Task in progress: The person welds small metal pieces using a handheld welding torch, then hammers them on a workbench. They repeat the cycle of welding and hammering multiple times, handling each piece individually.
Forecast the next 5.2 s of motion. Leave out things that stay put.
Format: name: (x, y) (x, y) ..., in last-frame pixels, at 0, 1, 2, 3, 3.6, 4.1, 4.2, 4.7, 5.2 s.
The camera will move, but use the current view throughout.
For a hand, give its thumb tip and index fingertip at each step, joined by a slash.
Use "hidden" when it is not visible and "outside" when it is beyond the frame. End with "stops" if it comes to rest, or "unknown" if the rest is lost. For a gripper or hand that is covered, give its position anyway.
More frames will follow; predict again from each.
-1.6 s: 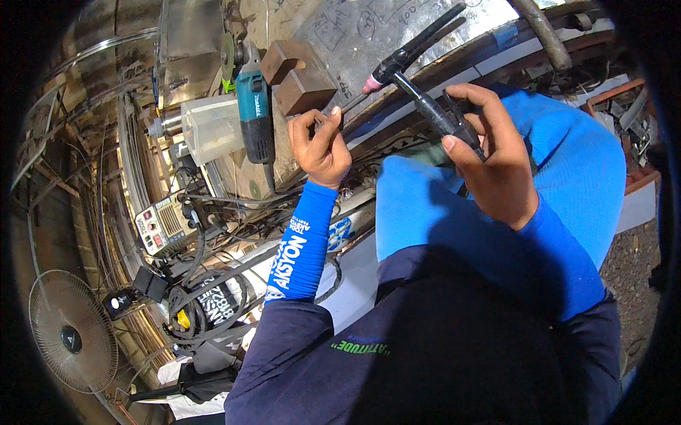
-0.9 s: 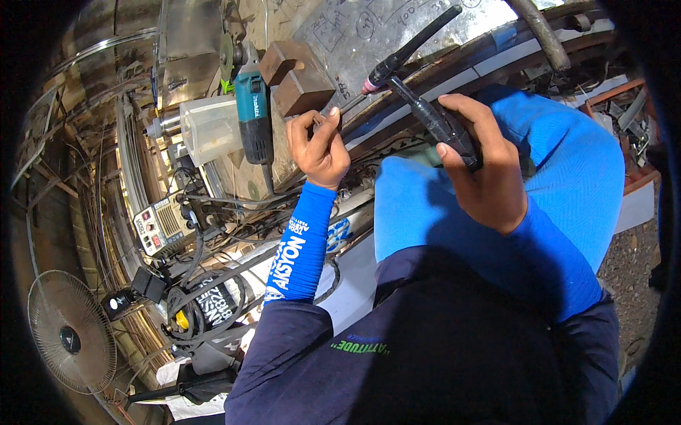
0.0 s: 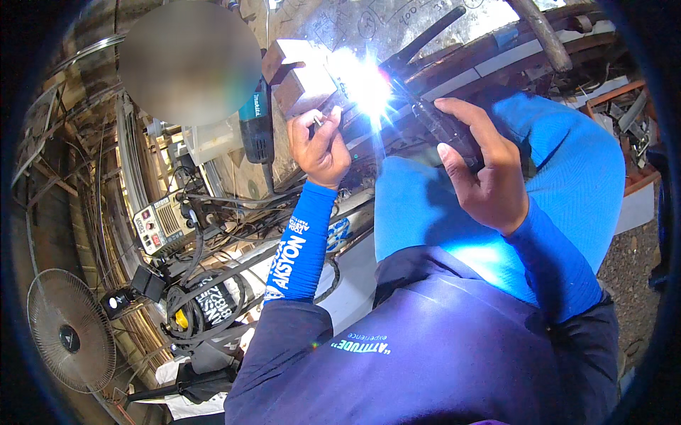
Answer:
small metal rod piece: (330, 113) hidden (351, 102) stops
right hand: (450, 144)/(444, 103) (452, 141)/(446, 104) (455, 140)/(453, 98) (454, 140)/(449, 101) (455, 140)/(451, 100) stops

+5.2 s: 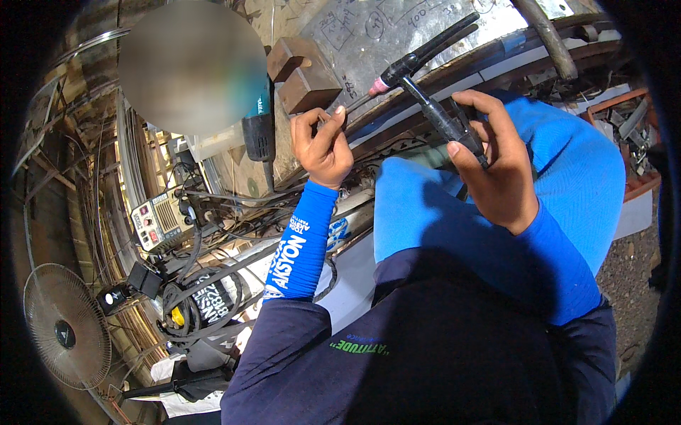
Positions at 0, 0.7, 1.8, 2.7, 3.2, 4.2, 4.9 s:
black TIG welding torch with pink nozzle: (422, 100) (421, 101) (438, 87) (436, 91) (435, 100) (437, 94) (435, 94)
small metal rod piece: (355, 104) (354, 108) (354, 107) (352, 109) (354, 106) (350, 102) (339, 117)
left hand: (333, 129)/(342, 109) (333, 130)/(341, 112) (343, 132)/(342, 113) (345, 122)/(342, 109) (321, 142)/(343, 106) stops
right hand: (455, 146)/(458, 101) (455, 149)/(457, 104) (467, 131)/(471, 80) (468, 143)/(466, 91) stops

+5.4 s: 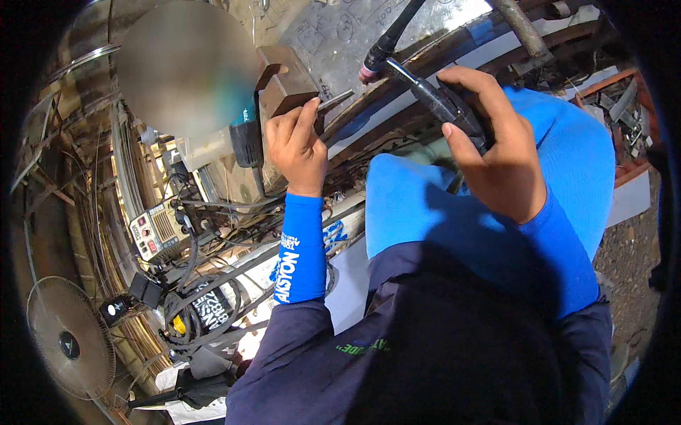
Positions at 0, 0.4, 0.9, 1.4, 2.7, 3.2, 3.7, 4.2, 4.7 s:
black TIG welding torch with pink nozzle: (413, 82) (406, 85) (403, 89) (404, 89) (606, 223) hidden hidden hidden hidden
small metal rod piece: (333, 101) (334, 101) (336, 100) (327, 103) (342, 92) (279, 86) (296, 80) stops
ball-peen hammer: (515, 17) (515, 17) (515, 17) (515, 17) (515, 17) (515, 17) outside (231, 143) (261, 122)
left hand: (307, 128)/(317, 99) (308, 130)/(320, 99) (308, 128)/(320, 99) (309, 127)/(320, 99) (328, 108)/(323, 99) (273, 103)/(272, 95) (291, 93)/(294, 83) stops
right hand: (456, 125)/(447, 75) (447, 124)/(439, 76) (444, 126)/(435, 79) (443, 128)/(432, 81) (619, 215)/(610, 210) (605, 76)/(610, 46) outside (329, 96)/(283, 69) (349, 93)/(316, 61)

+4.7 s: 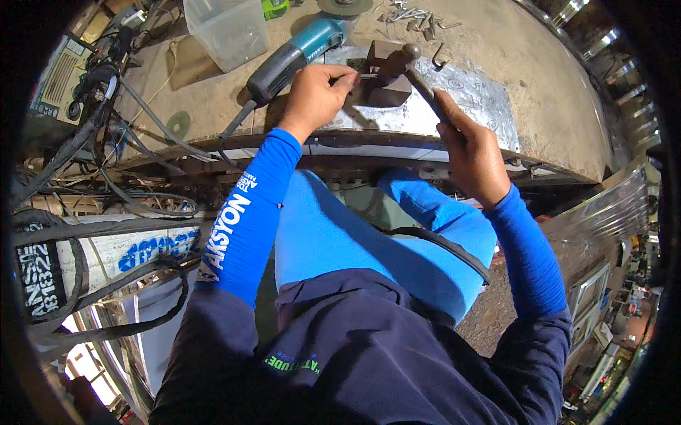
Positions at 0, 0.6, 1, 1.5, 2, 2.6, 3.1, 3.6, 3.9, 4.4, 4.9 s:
small metal rod piece: (365, 75) (362, 77) (370, 77) (370, 74) (368, 77) (365, 80) (365, 81) (366, 81) (367, 83) (367, 82) (355, 113)
ball-peen hammer: (428, 93) (427, 91) (428, 96) (428, 94) (435, 94) (431, 91) (428, 92) (432, 94) (435, 95) (433, 98) (462, 193)
left hand: (355, 78)/(352, 74) (355, 79)/(351, 75) (364, 75)/(356, 86) (361, 72)/(353, 84) (354, 78)/(347, 82) (353, 85)/(351, 78) (351, 88)/(354, 82) (340, 88)/(355, 78) (333, 86)/(359, 75) (333, 89)/(358, 77) (353, 127)/(355, 115)
right hand: (442, 128)/(437, 96) (440, 124)/(436, 91) (439, 130)/(442, 96) (437, 126)/(437, 91) (442, 126)/(443, 94) (449, 127)/(443, 98) (447, 126)/(441, 95) (442, 128)/(440, 99) (446, 126)/(443, 97) (439, 134)/(439, 104) (454, 206)/(449, 193)

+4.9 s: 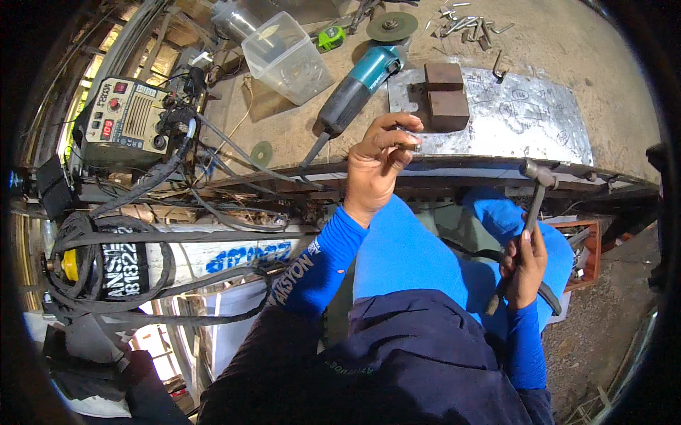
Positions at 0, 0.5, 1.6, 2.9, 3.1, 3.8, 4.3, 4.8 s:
small metal rod piece: (413, 141) (421, 169) (411, 108) (420, 102) (418, 100) (417, 100) (418, 98) (419, 115)
ball-peen hammer: (532, 216) (520, 231) (514, 222) (488, 113) (483, 110) (480, 112) (478, 110) (557, 116)
left hand: (412, 156)/(413, 143) (423, 184)/(427, 163) (402, 118)/(394, 111) (407, 103)/(405, 109) (407, 102)/(405, 115) (409, 100)/(407, 117) (409, 97)/(407, 114) (407, 122)/(403, 124)
right hand: (526, 229)/(523, 214) (514, 245)/(511, 229) (505, 242)/(513, 216) (496, 158)/(493, 111) (494, 151)/(491, 104) (493, 149)/(488, 107) (491, 148)/(487, 107) (557, 142)/(561, 121)

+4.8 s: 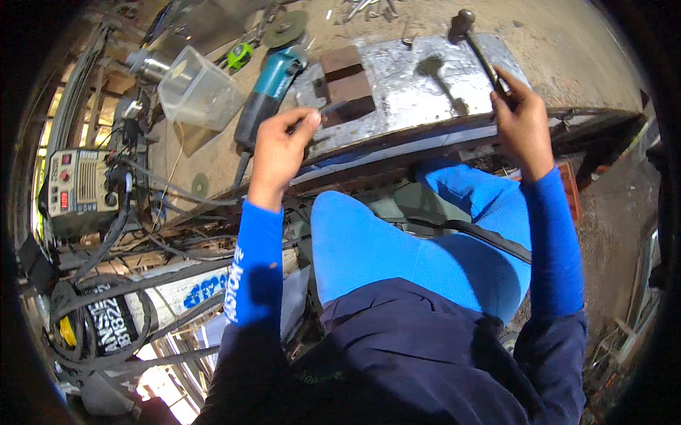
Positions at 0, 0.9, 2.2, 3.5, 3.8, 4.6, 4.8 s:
black TIG welding torch with pink nozzle: hidden (524, 274) (489, 115) (477, 155) (479, 153) stops
small metal rod piece: (332, 107) (398, 104) (399, 113) (401, 126) (405, 123) stops
ball-peen hammer: (486, 66) (560, 141) stops
left hand: (319, 118)/(320, 120) (378, 119)/(381, 103) (366, 123)/(384, 116) (375, 117)/(397, 113) (375, 118)/(399, 113) (369, 116)/(404, 109) (370, 117)/(405, 109)
right hand: (491, 93)/(492, 70) (538, 265)/(519, 276) (485, 158)/(509, 128) (485, 194)/(493, 163) (487, 192)/(496, 162) stops

